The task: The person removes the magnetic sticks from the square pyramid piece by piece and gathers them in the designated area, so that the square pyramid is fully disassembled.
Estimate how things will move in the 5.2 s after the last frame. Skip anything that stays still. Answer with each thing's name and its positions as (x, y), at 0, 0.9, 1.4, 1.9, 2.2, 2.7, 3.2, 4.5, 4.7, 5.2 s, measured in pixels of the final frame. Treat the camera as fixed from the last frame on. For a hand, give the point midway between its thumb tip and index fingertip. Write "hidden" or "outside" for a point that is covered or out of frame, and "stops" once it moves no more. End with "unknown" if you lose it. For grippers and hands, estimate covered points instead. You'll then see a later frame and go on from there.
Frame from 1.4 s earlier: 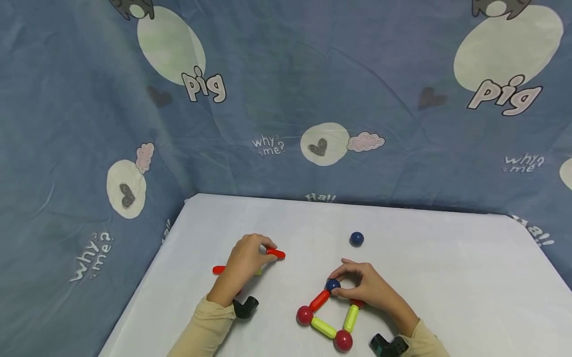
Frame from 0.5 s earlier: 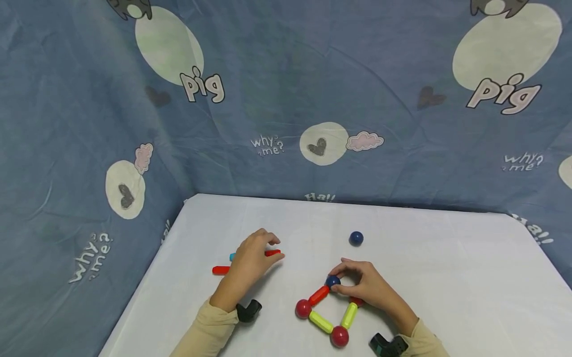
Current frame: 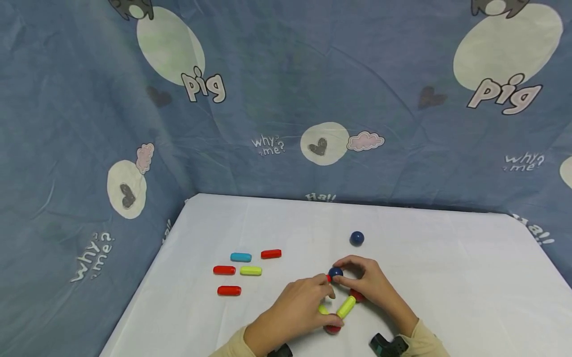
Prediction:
blue magnetic ball: (335, 274) (336, 277) (336, 283) (336, 283) (337, 282) (338, 279) (351, 268) (375, 246) stops
red magnetic stick: (328, 279) (321, 282) (318, 284) (318, 284) (319, 282) (321, 282) (318, 282) (320, 286) (320, 286) (320, 277)
red magnetic ball: (304, 300) (305, 286) (302, 282) (302, 281) (303, 281) (305, 283) (303, 281) (305, 284) stops
yellow magnetic stick: (322, 309) (307, 311) (298, 306) (298, 306) (300, 306) (303, 308) (301, 305) (302, 309) (302, 309) (307, 308)
red magnetic ball: (332, 325) (311, 331) (297, 325) (298, 326) (300, 327) (305, 329) stops
yellow magnetic stick: (346, 307) (332, 326) (318, 328) (318, 327) (321, 327) (326, 327) (325, 324) (325, 328) stops
red magnetic ball: (357, 295) (352, 320) (339, 329) (340, 328) (343, 326) (347, 325) (345, 321) (346, 326) (346, 326) (349, 332)
left hand: (327, 311) (309, 295) (304, 284) (304, 283) (306, 284) (308, 284) (305, 283) (306, 286) (306, 286) (310, 278)
right hand: (324, 271) (323, 274) (324, 281) (324, 281) (325, 280) (326, 278) (340, 266) (366, 242) (365, 242) (369, 238)

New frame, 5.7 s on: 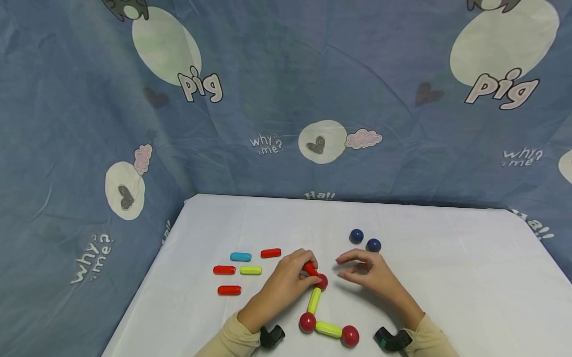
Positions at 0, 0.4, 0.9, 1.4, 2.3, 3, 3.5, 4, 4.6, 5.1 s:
red magnetic stick: (311, 269) (311, 279) (309, 282) (288, 263) stops
red magnetic ball: (321, 282) (327, 288) (327, 287) (330, 285) (329, 286) (329, 285) (330, 284) (331, 282) (361, 249) (393, 240)
red magnetic ball: (350, 335) (352, 348) (353, 346) (353, 345) (352, 346) (350, 345) (346, 347) stops
left hand: (311, 274) (309, 281) (306, 284) (284, 265) (286, 263) (315, 303) (314, 302) (313, 304) stops
right hand: (332, 265) (318, 286) (317, 285) (320, 284) (319, 284) (319, 283) (319, 283) (323, 278) (354, 249) (384, 237)

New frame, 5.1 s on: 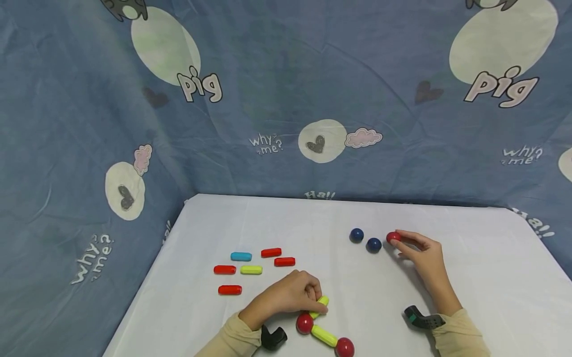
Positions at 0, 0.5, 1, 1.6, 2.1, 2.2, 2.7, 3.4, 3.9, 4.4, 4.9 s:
yellow magnetic stick: (319, 306) (319, 306) (325, 293) (325, 280) (322, 284) (322, 284) (306, 276) (300, 272) stops
red magnetic ball: (305, 323) (305, 324) (313, 303) (339, 281) (340, 281) (340, 281) (343, 278) (342, 278) (341, 281) (339, 283) (340, 275)
yellow magnetic stick: (324, 336) (325, 336) (323, 320) (339, 301) (341, 303) (341, 303) (344, 298) (341, 298) (337, 299) (333, 302) (330, 303)
red magnetic ball: (344, 347) (344, 347) (335, 342) (338, 324) (342, 326) (343, 326) (344, 321) (340, 321) (332, 323) (325, 324) (319, 324)
left hand: (313, 306) (313, 306) (322, 294) (316, 280) (315, 285) (315, 286) (299, 278) (295, 272) (326, 303) (325, 305) (322, 306)
right hand: (384, 236) (381, 239) (384, 234) (343, 261) (329, 278) (329, 279) (331, 275) (332, 275) (330, 276) (330, 281) (332, 272)

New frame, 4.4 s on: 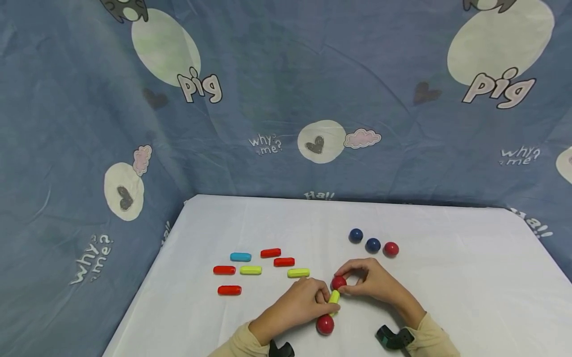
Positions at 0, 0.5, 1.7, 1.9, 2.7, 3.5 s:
red magnetic ball: (339, 284) (340, 275) (349, 255) stops
yellow magnetic stick: (333, 302) (330, 303) (331, 295) (327, 291) (302, 292) hidden
red magnetic ball: (324, 324) (318, 324) (330, 317) (337, 304) (341, 292) hidden
left hand: (324, 306) (321, 307) (324, 297) (321, 292) (296, 295) unknown
right hand: (329, 281) (331, 273) (338, 260) (328, 280) (327, 291) unknown

